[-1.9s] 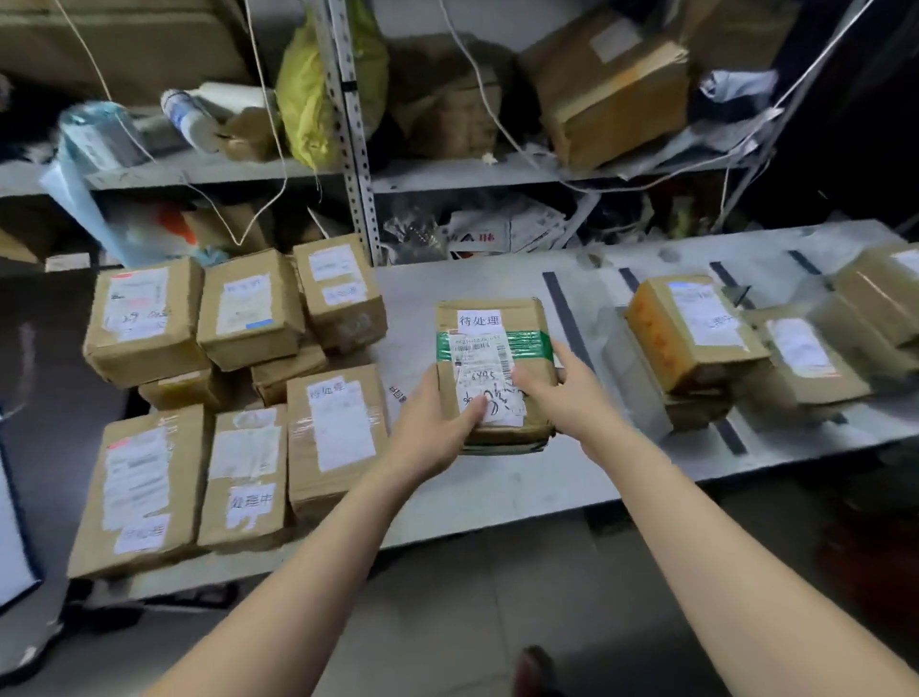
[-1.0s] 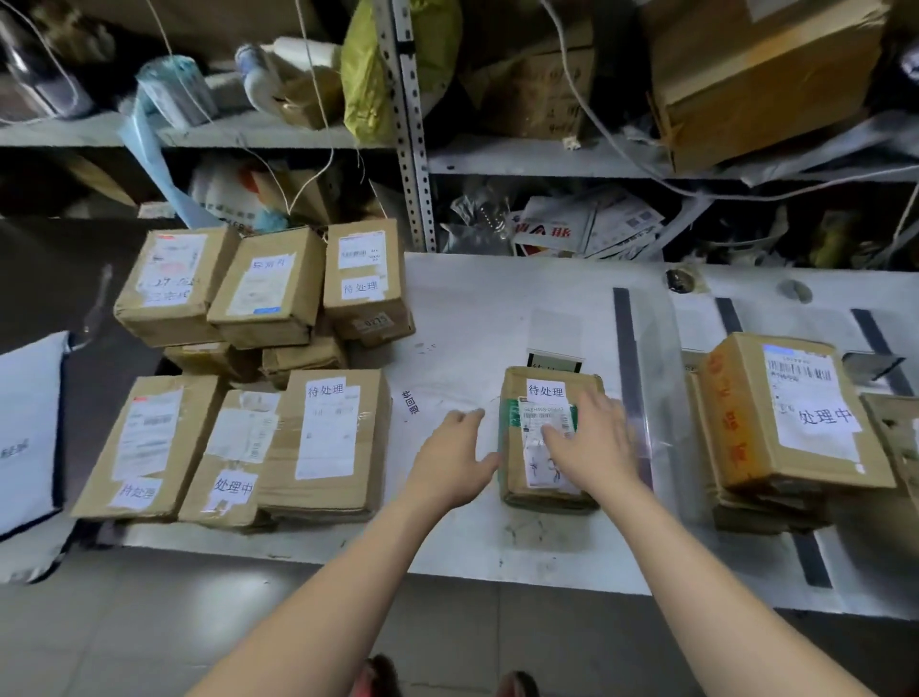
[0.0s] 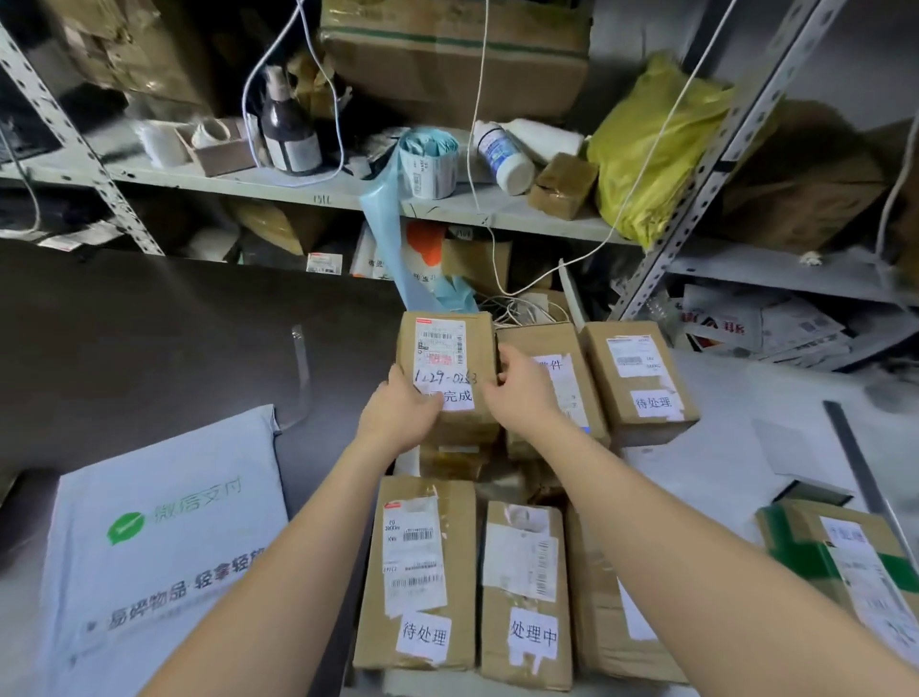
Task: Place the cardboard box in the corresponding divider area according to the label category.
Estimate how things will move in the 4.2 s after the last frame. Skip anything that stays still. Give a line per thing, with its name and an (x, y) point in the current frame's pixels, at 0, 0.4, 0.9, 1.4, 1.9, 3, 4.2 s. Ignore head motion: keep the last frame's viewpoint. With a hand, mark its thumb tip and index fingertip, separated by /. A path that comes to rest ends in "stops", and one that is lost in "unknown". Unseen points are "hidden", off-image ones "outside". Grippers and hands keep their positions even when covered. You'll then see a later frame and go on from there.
cardboard box with handwritten numbers, labeled 已完成: (447, 371) (441, 361) (716, 379) outside outside outside outside
left hand: (439, 392)/(411, 379) (430, 382)/(414, 355) (703, 418)/(700, 366) outside outside outside (409, 661)/(344, 623)
right hand: (479, 378)/(479, 357) (475, 368)/(473, 335) (792, 414)/(780, 363) outside outside outside (497, 595)/(477, 543)

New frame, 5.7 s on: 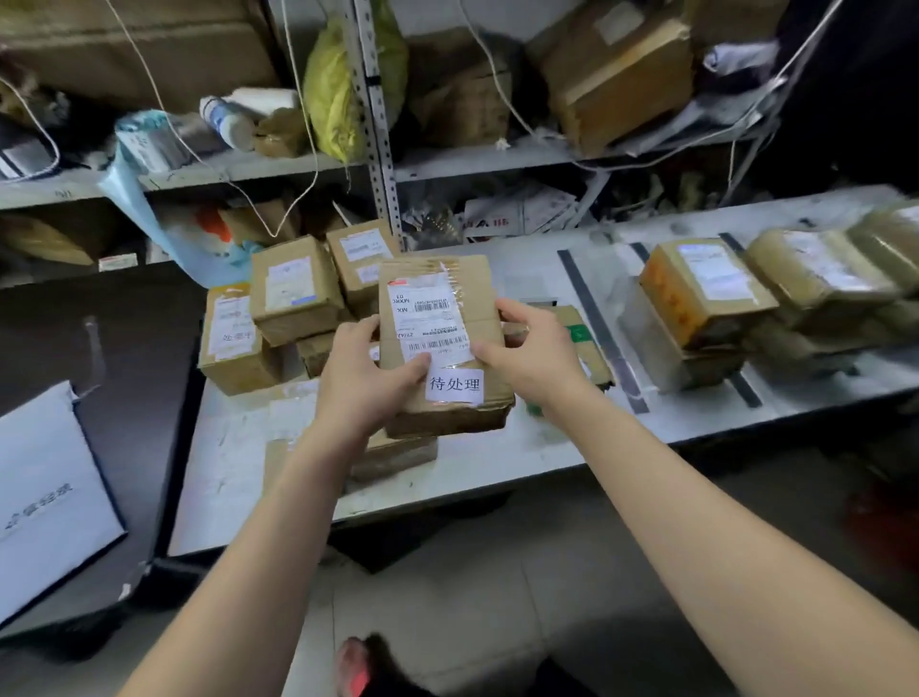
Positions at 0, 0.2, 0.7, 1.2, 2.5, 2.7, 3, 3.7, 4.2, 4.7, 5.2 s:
flat cardboard box with red-marked label, 待处理: (442, 342) (533, 331) (568, 331) stops
cardboard box with blue-marked label, 异常件: (296, 287) (296, 287) (296, 287) (296, 287) (310, 306) (316, 291) (357, 271) (636, 259) (818, 259) (808, 258) (788, 267)
left hand: (431, 354)/(396, 318) (525, 345)/(496, 315) (567, 340)/(543, 321) (510, 319)/(485, 300) (276, 281)/(256, 282) (280, 267)/(263, 266) (336, 250)/(306, 233) (785, 271)/(760, 234) outside outside outside/(912, 163)
right hand: (475, 347)/(473, 304) (568, 337)/(558, 297) (596, 333)/(586, 313) (559, 296)/(557, 268) (298, 288)/(314, 258) (307, 279)/(321, 247) (360, 263)/(374, 227) (809, 269)/(822, 220) outside outside outside

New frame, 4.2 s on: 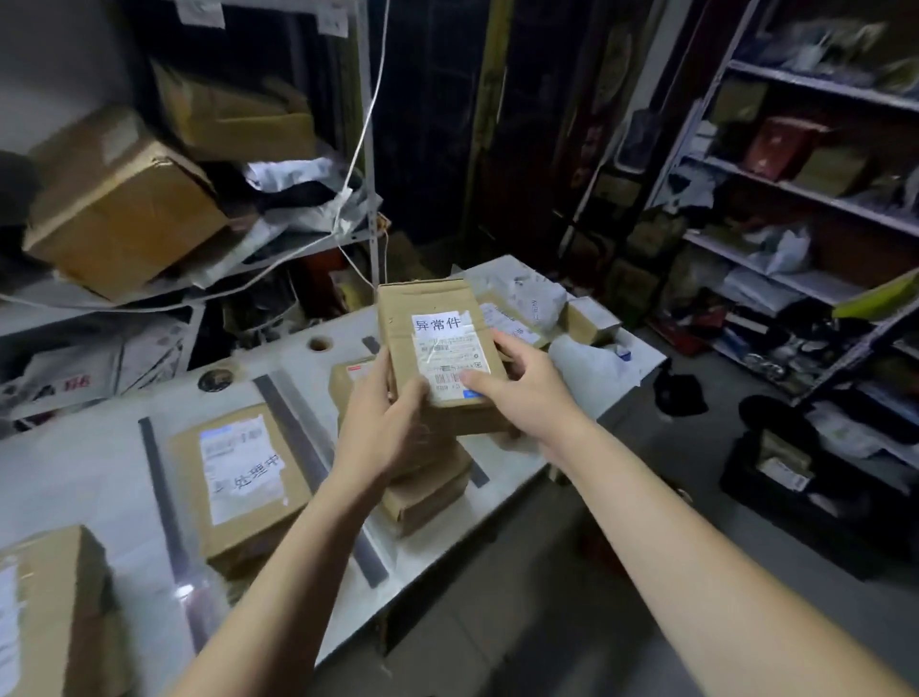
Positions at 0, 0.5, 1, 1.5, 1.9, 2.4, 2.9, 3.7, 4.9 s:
cardboard box with blue-marked label, 异常件: (442, 355) (466, 333) (461, 339) stops
left hand: (421, 379)/(430, 338) (519, 317)/(500, 298) (459, 330)/(411, 297) outside unknown
right hand: (462, 374)/(475, 332) (529, 310)/(530, 286) (464, 304)/(455, 270) (138, 509)/(106, 443) outside outside outside outside outside

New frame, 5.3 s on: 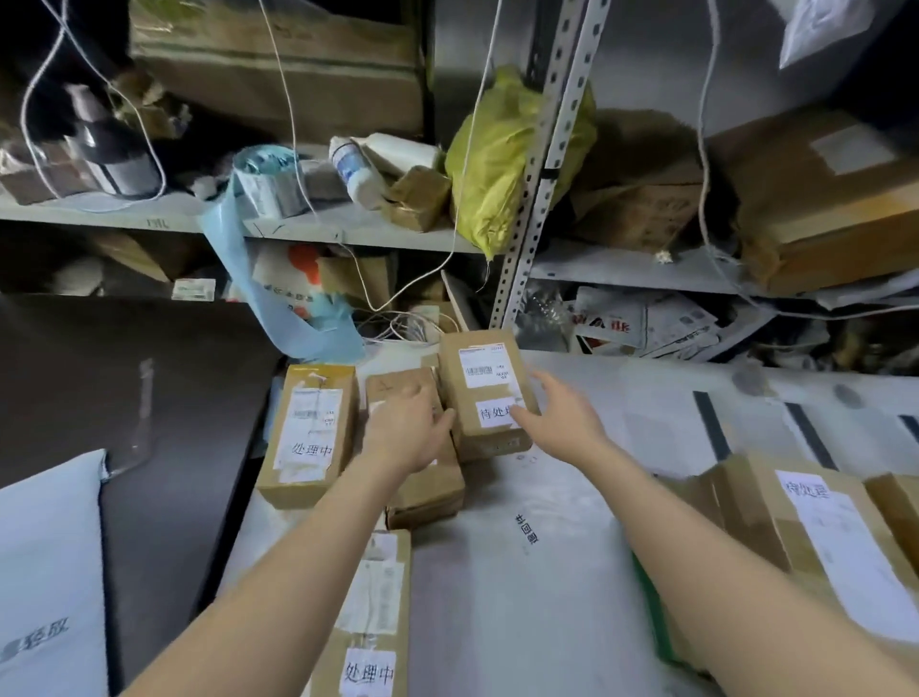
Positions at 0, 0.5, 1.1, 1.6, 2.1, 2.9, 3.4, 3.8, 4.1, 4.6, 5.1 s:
small cardboard box with two labels, 待处理: (485, 391) (507, 386) (668, 425) outside outside outside outside outside stops
narrow cardboard box with torn labels, 处理中: (366, 618) (366, 618) (366, 618) (366, 618) (366, 618) (366, 618) (366, 618) (366, 618) (366, 618) (366, 626) (401, 639)
left hand: (449, 408)/(430, 395) (505, 400)/(480, 366) (709, 470)/(659, 405) outside outside outside outside outside/(527, 655) (383, 679)/(355, 602) (338, 629)/(316, 599) (380, 641)/(378, 593)
right hand: (514, 407)/(527, 375) (524, 405)/(522, 394) (753, 480)/(729, 461) outside outside outside outside outside/(672, 653) (514, 674)/(534, 586) (383, 626)/(400, 571) (418, 640)/(439, 587)

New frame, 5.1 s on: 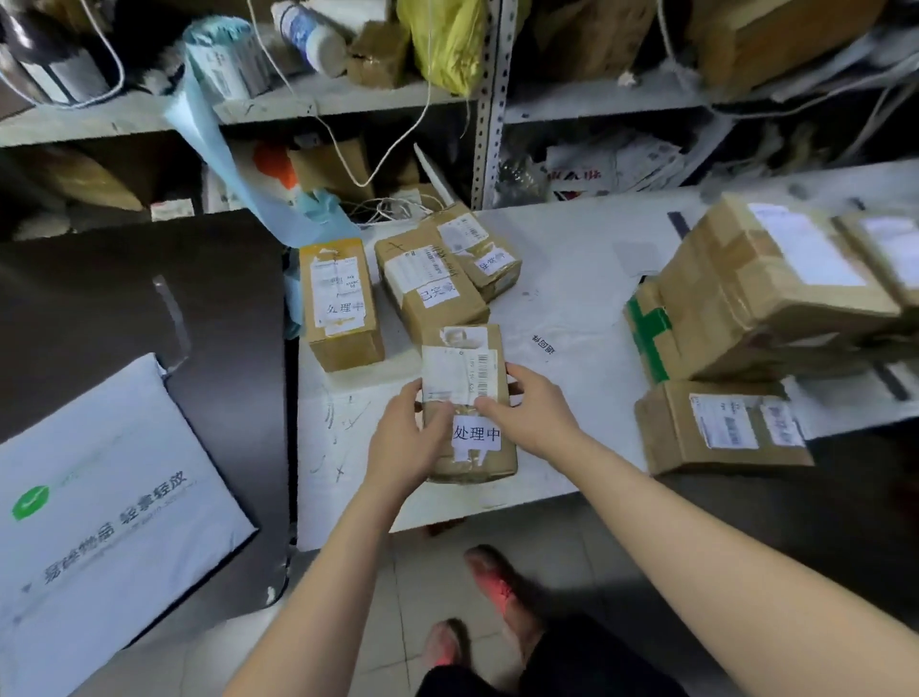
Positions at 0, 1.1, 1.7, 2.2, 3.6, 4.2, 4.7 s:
narrow cardboard box with torn labels, 处理中: (467, 401) outside outside outside outside stops
left hand: (451, 399)/(438, 382) outside outside outside (675, 383)/(596, 353) (365, 370)/(323, 354) (335, 321)/(319, 308)
right hand: (480, 398)/(485, 367) outside outside outside (765, 322)/(725, 265) (437, 317)/(418, 297) (340, 323)/(351, 304)

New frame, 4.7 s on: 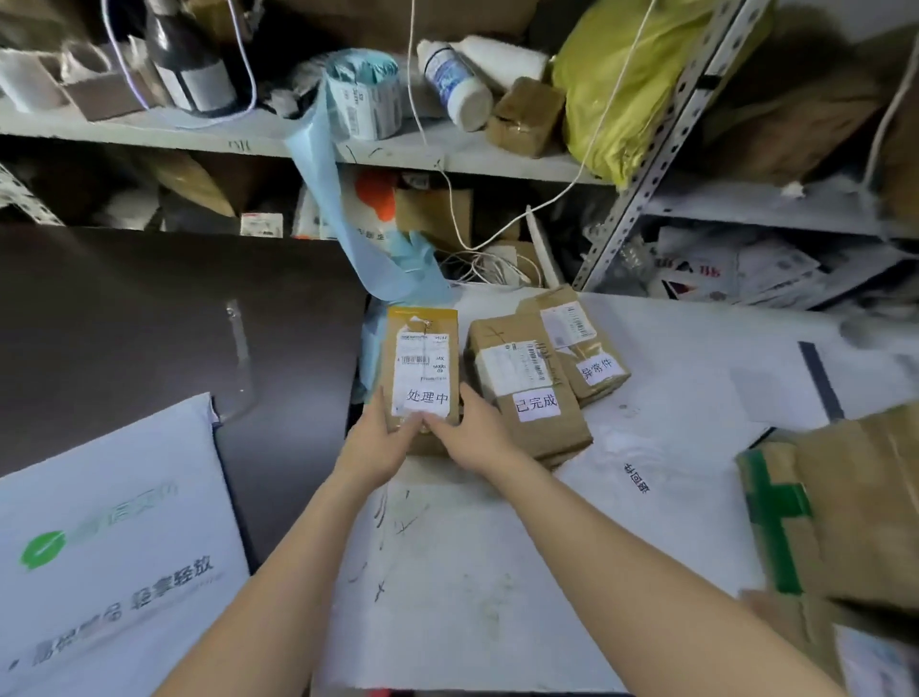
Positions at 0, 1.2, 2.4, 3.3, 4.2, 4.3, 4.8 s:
cardboard box with yellow tape, labeled 处理中: (421, 374) outside outside outside hidden hidden hidden
left hand: (419, 413)/(402, 387) outside outside outside (895, 665)/(825, 582) (793, 628)/(730, 540) (530, 454)/(487, 419)
right hand: (425, 419)/(439, 392) outside outside outside outside outside/(909, 518) (585, 435)/(589, 389)

